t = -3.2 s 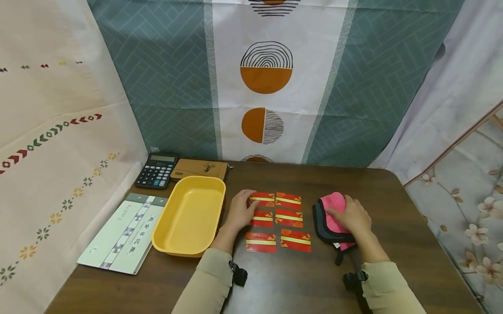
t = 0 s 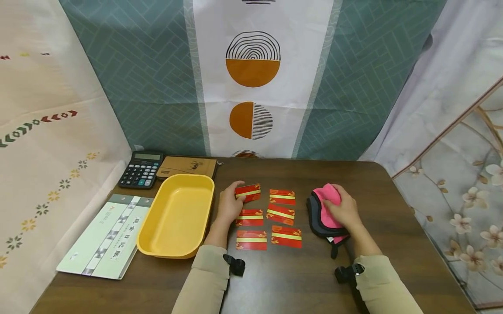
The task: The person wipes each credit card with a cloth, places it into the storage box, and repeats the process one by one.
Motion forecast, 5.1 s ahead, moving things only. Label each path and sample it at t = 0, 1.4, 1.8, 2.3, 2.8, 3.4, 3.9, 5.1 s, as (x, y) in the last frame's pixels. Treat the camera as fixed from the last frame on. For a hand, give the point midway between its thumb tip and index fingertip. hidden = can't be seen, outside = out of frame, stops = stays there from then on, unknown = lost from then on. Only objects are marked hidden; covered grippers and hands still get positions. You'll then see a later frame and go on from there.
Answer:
pink and black cloth: (327, 212) (296, 206) (297, 208) (304, 215) (301, 215) (295, 216) (303, 221) (291, 220)
red credit card with gold stripe: (248, 193) (277, 189) (280, 192) (276, 194) (274, 194) (274, 195) (275, 196) (270, 201)
left hand: (243, 190) (274, 190) (273, 190) (267, 190) (263, 192) (273, 196) (262, 198) (265, 202)
right hand: (327, 193) (285, 193) (286, 193) (287, 194) (280, 194) (270, 202) (281, 207) (271, 205)

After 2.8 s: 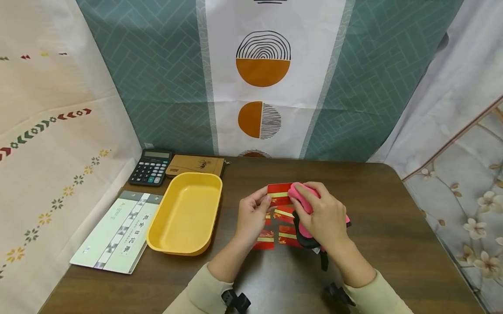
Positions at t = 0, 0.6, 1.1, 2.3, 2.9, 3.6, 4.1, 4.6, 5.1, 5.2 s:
pink and black cloth: (310, 215) (303, 216) (311, 222) (300, 220) (308, 222) (324, 214) (319, 216) (309, 216) (303, 216) (299, 218)
left hand: (272, 191) (281, 196) (271, 197) (273, 201) (270, 200) (261, 195) (264, 199) (264, 195) (273, 200) (275, 200)
right hand: (289, 194) (279, 201) (289, 207) (279, 205) (290, 206) (315, 189) (307, 193) (291, 198) (281, 202) (279, 203)

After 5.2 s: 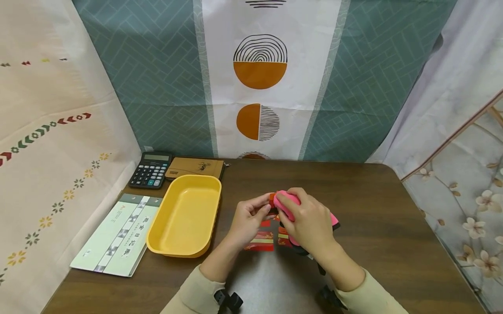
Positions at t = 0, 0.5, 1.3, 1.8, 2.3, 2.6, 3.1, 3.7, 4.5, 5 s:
pink and black cloth: (297, 219) (294, 219) (296, 216) (291, 219) (310, 215) (313, 214) (312, 215) (309, 217) (312, 219) (319, 219)
red credit card with gold stripe: (273, 200) (284, 193) (285, 192) (286, 192) (270, 193) (254, 187) (218, 180) (200, 189) (202, 199) (198, 201)
left hand: (273, 201) (268, 194) (272, 198) (268, 196) (253, 193) (239, 186) (203, 180) (186, 187) (189, 190) (228, 183)
right hand: (277, 204) (272, 211) (277, 199) (270, 206) (293, 195) (298, 193) (298, 193) (295, 195) (299, 198) (307, 197)

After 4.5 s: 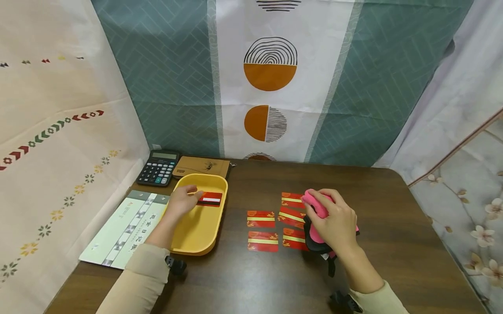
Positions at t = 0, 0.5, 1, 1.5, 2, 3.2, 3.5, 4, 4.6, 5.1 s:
pink and black cloth: (319, 221) (326, 221) (324, 220) (329, 219) (337, 220) (342, 223) (340, 223) (336, 222) (325, 218) (312, 220)
red credit card with gold stripe: (293, 200) (293, 200) (293, 200) (293, 200) (296, 201) (287, 200) (285, 198) (291, 189) (300, 193) (293, 199)
left hand: (196, 189) (235, 182) (271, 196) (280, 204) (287, 198) (281, 196) (281, 198) (282, 185) (288, 186) (291, 196)
right hand: (306, 200) (315, 199) (314, 198) (317, 199) (324, 199) (329, 202) (328, 201) (325, 200) (313, 198) (296, 201)

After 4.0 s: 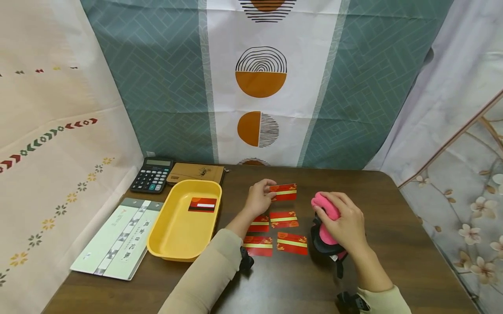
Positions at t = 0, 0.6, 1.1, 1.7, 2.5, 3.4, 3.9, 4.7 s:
pink and black cloth: (327, 223) (316, 220) (303, 221) (302, 226) (300, 225) (297, 227) (306, 221) (314, 221)
red credit card with gold stripe: (283, 192) (291, 195) (284, 200) (283, 198) (277, 207) (277, 204) (276, 206) (271, 197)
left hand: (275, 189) (280, 189) (284, 199) (270, 196) (274, 206) (265, 202) (266, 203) (256, 200)
right hand: (316, 202) (304, 200) (288, 203) (283, 211) (283, 208) (278, 213) (287, 204) (303, 200)

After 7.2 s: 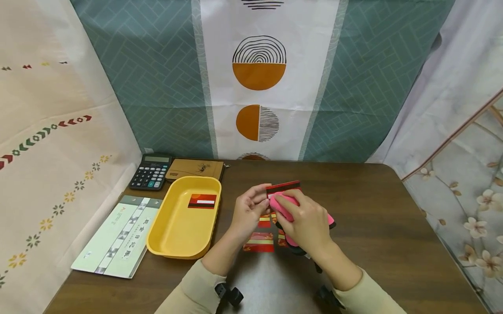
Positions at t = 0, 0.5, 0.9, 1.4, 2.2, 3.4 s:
pink and black cloth: (293, 221) (309, 216) (295, 219) (296, 226) (313, 218) (311, 222)
red credit card with gold stripe: (284, 191) (278, 197) (278, 196) (278, 195) (250, 191) (200, 193)
left hand: (268, 193) (265, 196) (274, 200) (263, 192) (234, 186) (183, 189)
right hand: (274, 206) (289, 198) (278, 202) (279, 210) (298, 197) (297, 202)

